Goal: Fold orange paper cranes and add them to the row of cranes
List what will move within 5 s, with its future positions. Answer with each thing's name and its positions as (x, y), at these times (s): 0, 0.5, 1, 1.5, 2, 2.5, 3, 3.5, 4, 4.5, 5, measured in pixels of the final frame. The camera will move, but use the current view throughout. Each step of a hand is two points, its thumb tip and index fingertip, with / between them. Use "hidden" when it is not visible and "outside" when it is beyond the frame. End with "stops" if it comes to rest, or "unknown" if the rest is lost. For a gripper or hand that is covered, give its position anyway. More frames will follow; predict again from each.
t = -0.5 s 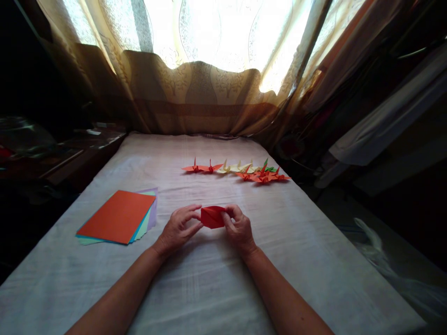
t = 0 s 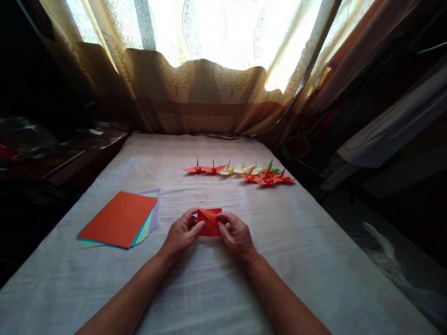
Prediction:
partly folded orange paper: (209, 222) (211, 225) (214, 227) (212, 225) (200, 218) (200, 219) (193, 219) (208, 220) (209, 222) (211, 224) (209, 227)
left hand: (203, 222)/(202, 211) (202, 224)/(203, 207) (203, 227)/(208, 224) (203, 228)/(204, 219) (192, 218)/(191, 217) (191, 212)/(197, 203) (182, 219)/(187, 210) (196, 223)/(203, 220) (201, 225)/(202, 223) (201, 220)/(202, 222) (198, 219)/(200, 221)
right hand: (222, 223)/(218, 220) (223, 220)/(218, 221) (225, 220)/(222, 220) (224, 219)/(218, 214) (200, 235)/(201, 223) (205, 225)/(206, 224) (195, 226)/(197, 227) (217, 224)/(213, 224) (217, 221)/(215, 222) (220, 227)/(217, 216) (218, 226)/(213, 227)

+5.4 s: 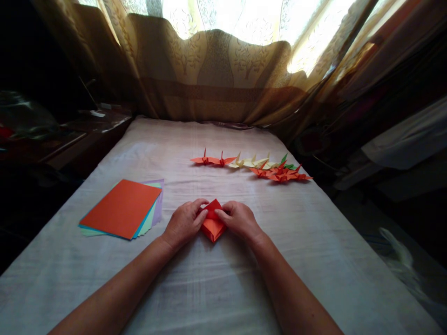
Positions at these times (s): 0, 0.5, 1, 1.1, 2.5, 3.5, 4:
partly folded orange paper: (214, 221) (211, 221) (213, 222) (213, 222) (211, 212) (209, 216) (208, 218)
left hand: (204, 213)/(207, 206) (200, 216)/(199, 217) (202, 216)/(200, 217) (201, 216)/(200, 217) (199, 204)/(202, 203) (201, 207)/(203, 207) (200, 208)/(202, 208)
right hand: (217, 211)/(220, 220) (216, 211)/(219, 212) (215, 205)/(214, 207) (216, 205)/(215, 208) (215, 204)/(211, 203) (215, 199)/(213, 201) (208, 204)/(210, 199)

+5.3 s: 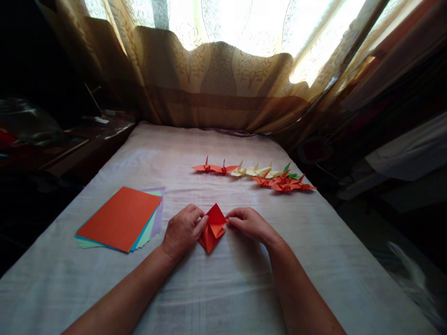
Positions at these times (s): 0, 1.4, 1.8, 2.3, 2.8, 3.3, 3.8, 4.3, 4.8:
left hand: (205, 216)/(204, 222) (208, 221)/(200, 231) (206, 219)/(199, 229) (205, 217)/(201, 226) (207, 222)/(201, 225) stops
right hand: (228, 220)/(223, 221) (220, 224)/(222, 226) (214, 222)/(218, 228) (216, 226)/(214, 228) (217, 226)/(213, 228) (212, 219)/(211, 220) (207, 216)/(207, 216) (205, 213)/(209, 214) (210, 211)/(207, 212)

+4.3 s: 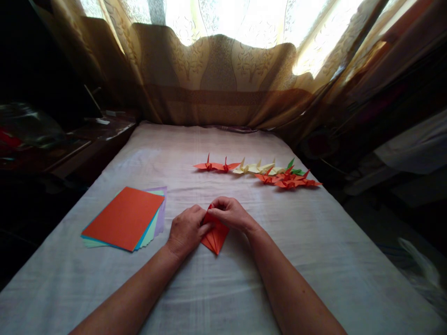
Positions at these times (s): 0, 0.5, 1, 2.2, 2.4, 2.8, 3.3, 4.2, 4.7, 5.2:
partly folded orange paper: (215, 233) (215, 232) (214, 233) (215, 231) (215, 229) (217, 225) stops
left hand: (209, 224)/(206, 222) (210, 222)/(205, 223) (210, 220)/(204, 224) (208, 222)/(208, 213) (206, 231)/(211, 211) (214, 261)/(221, 236) (216, 268)/(220, 237) (217, 267)/(222, 236) (218, 272)/(222, 237) (219, 271)/(222, 235)
right hand: (208, 211)/(211, 213) (213, 209)/(209, 210) (214, 207)/(211, 209) (211, 204)/(211, 208) (214, 199)/(213, 203) (214, 199)/(212, 201) (214, 201)/(212, 204) (212, 217)/(220, 191) (212, 199)/(226, 182) (214, 204)/(223, 184)

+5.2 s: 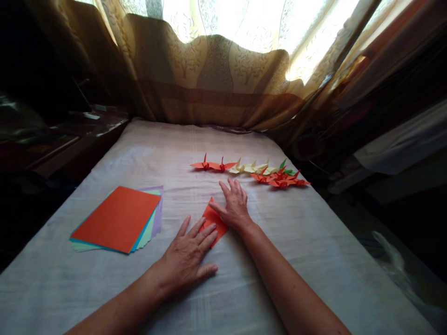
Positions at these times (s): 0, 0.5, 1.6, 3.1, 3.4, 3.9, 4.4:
partly folded orange paper: (214, 221) (210, 223) (210, 221) (210, 231) (209, 229) (210, 223) (205, 221)
left hand: (218, 268)/(220, 233) (207, 283)/(215, 246) (212, 244)/(209, 220) (203, 235)/(208, 228) (203, 234)/(209, 227) (200, 231)/(204, 211) (195, 220)/(200, 202)
right hand: (211, 202)/(220, 183) (208, 213)/(219, 191) (221, 218)/(226, 199) (211, 245)/(221, 232) (212, 244)/(214, 233) (221, 229)/(221, 212) (205, 240)/(198, 239)

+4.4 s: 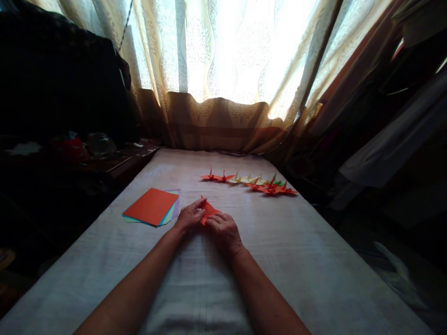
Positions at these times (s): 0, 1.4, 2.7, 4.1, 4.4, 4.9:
left hand: (203, 211)/(207, 200) (209, 220)/(211, 216) (204, 210)/(204, 211) (203, 208)/(201, 212) (202, 203)/(202, 208) (200, 209)/(202, 206)
right hand: (209, 224)/(204, 224) (215, 216)/(216, 222) (220, 209)/(217, 211) (212, 208)/(211, 208) (215, 203)/(213, 207) (216, 201)/(214, 204)

